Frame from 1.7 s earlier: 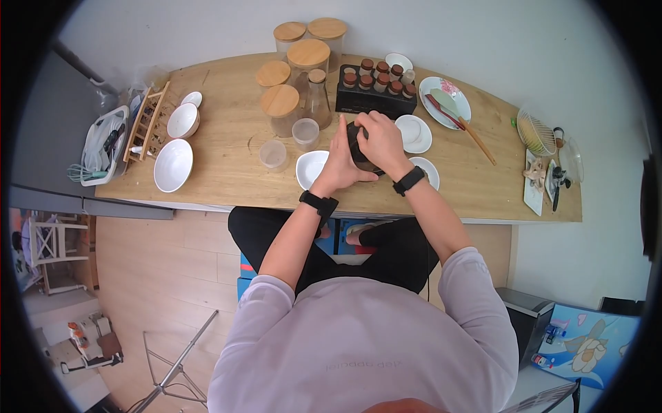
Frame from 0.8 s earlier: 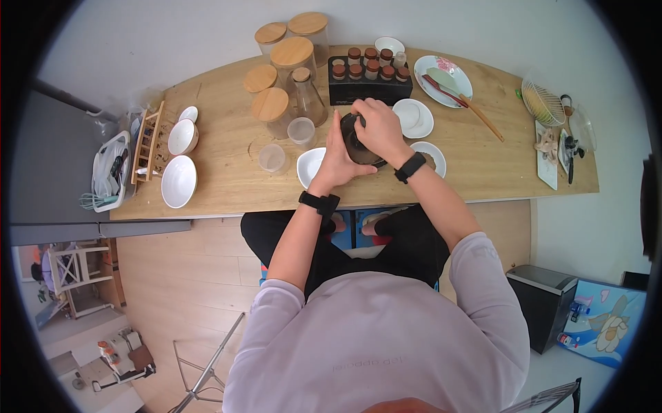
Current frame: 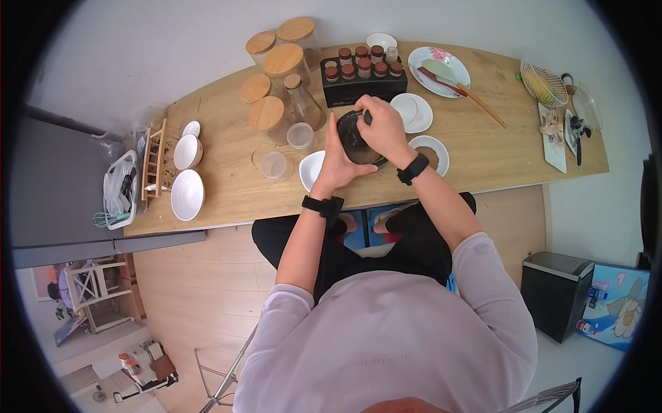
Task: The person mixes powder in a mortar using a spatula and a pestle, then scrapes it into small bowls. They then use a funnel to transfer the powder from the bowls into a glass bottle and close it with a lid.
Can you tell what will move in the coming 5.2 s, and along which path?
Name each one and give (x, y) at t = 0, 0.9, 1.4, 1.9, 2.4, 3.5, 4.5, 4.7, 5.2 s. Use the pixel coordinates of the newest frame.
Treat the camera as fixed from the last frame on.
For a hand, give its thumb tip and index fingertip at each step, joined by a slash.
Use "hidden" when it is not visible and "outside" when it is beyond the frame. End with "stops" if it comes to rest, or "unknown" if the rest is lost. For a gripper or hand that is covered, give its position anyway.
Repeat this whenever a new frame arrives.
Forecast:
black stone pestle: (365, 125) (368, 134) (368, 125) (366, 125) (375, 130) (371, 126) (369, 122) (370, 123) (372, 138)
right hand: (360, 119)/(359, 111) (366, 124)/(366, 117) (366, 116)/(366, 108) (366, 116)/(363, 107) (372, 123)/(368, 113) (370, 118)/(370, 106) (368, 117)/(369, 106) (368, 117)/(369, 107) (373, 132)/(372, 123)

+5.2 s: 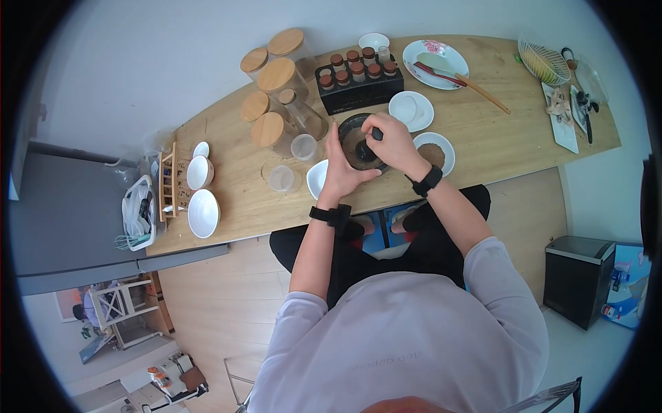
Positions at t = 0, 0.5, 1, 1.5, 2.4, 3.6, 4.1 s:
right hand: (371, 137)/(369, 128) (369, 131)/(367, 121) (370, 131)/(369, 121) (368, 131)/(368, 121) (368, 127)/(369, 119) (372, 129)/(369, 120) (363, 130)/(357, 121)

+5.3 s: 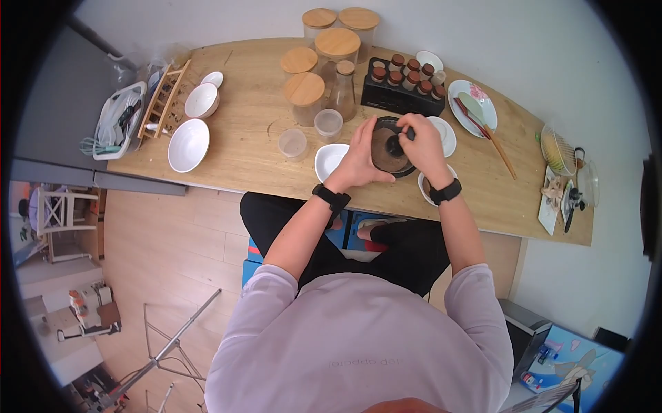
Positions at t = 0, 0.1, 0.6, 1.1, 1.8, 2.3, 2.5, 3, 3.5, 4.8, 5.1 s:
black stone pestle: (401, 139) (403, 139) (405, 137) (406, 138) (413, 141) (411, 146) (414, 142) (406, 141) (412, 146) (437, 153) (484, 186)
right hand: (404, 133)/(404, 124) (402, 132)/(402, 124) (401, 131)/(403, 125) (401, 131)/(402, 122) (406, 136)/(407, 126) (405, 139)/(406, 131) (404, 136)/(406, 127) (397, 136)/(400, 128) (405, 139)/(408, 132) (441, 147)/(443, 144) (487, 190)/(488, 191)

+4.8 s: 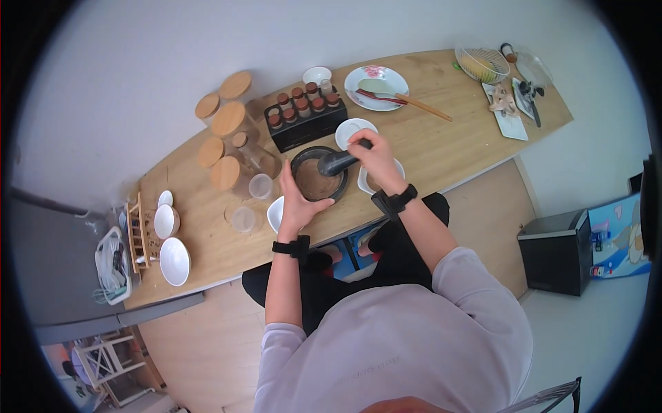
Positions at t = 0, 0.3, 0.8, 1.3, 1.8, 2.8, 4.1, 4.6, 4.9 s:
black stone pestle: (342, 159) (417, 151) (401, 109) (386, 101) stops
green silicone spatula with wooden handle: (404, 98) (404, 98) (404, 98) (404, 98) (404, 98) (410, 89) (363, 161) (351, 154) (347, 149)
right hand: (351, 148)/(352, 144) (429, 150)/(431, 150) (409, 107)/(413, 108) (388, 95)/(392, 95) (388, 98)/(393, 95) (430, 86)/(425, 87) (357, 164)/(349, 162) (338, 156)/(336, 156) (327, 155)/(335, 155)

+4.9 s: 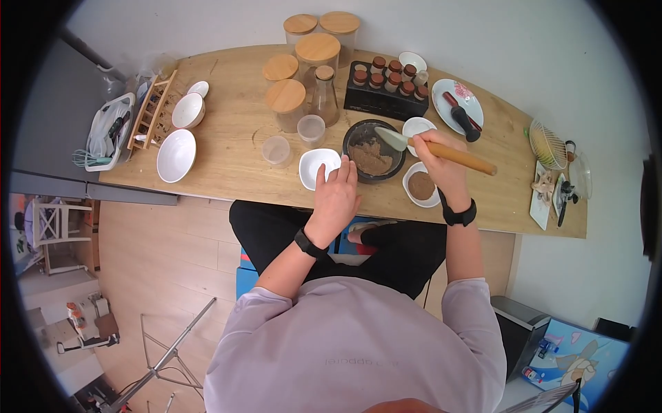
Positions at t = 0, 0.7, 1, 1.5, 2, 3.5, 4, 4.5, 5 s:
green silicone spatula with wooden handle: (430, 148) (424, 131) (426, 134) (426, 156) (435, 168) (441, 137) (438, 150) (428, 161) (413, 167)
right hand: (412, 142)/(418, 147) (411, 118)/(423, 139) (417, 120)/(424, 144) (418, 140)/(418, 160) (423, 153)/(421, 165) (427, 134)/(432, 142) (422, 135)/(428, 149) (425, 153)/(419, 152) (402, 156)/(403, 155)

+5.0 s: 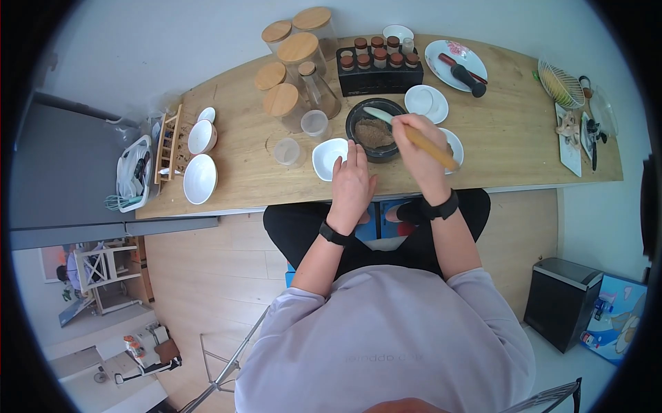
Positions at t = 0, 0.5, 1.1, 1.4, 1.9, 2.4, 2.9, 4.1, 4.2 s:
green silicone spatula with wooden handle: (409, 133) (442, 134) (436, 166) (441, 122) (435, 176) (438, 178) (430, 170) (423, 140) (425, 134)
left hand: (373, 177)/(358, 146) (372, 176)/(358, 147) (351, 185)/(336, 164) (352, 186)/(339, 165) (354, 187)/(343, 166) (357, 186)/(343, 163) (352, 186)/(337, 162) (390, 163)/(349, 108) (389, 163)/(349, 107)
right hand: (396, 125)/(398, 124) (438, 127)/(433, 123) (429, 167)/(423, 160) (430, 122)/(425, 114) (433, 178)/(430, 169) (435, 174)/(432, 165) (443, 160)/(426, 160) (402, 123)/(412, 134) (400, 120)/(411, 133)

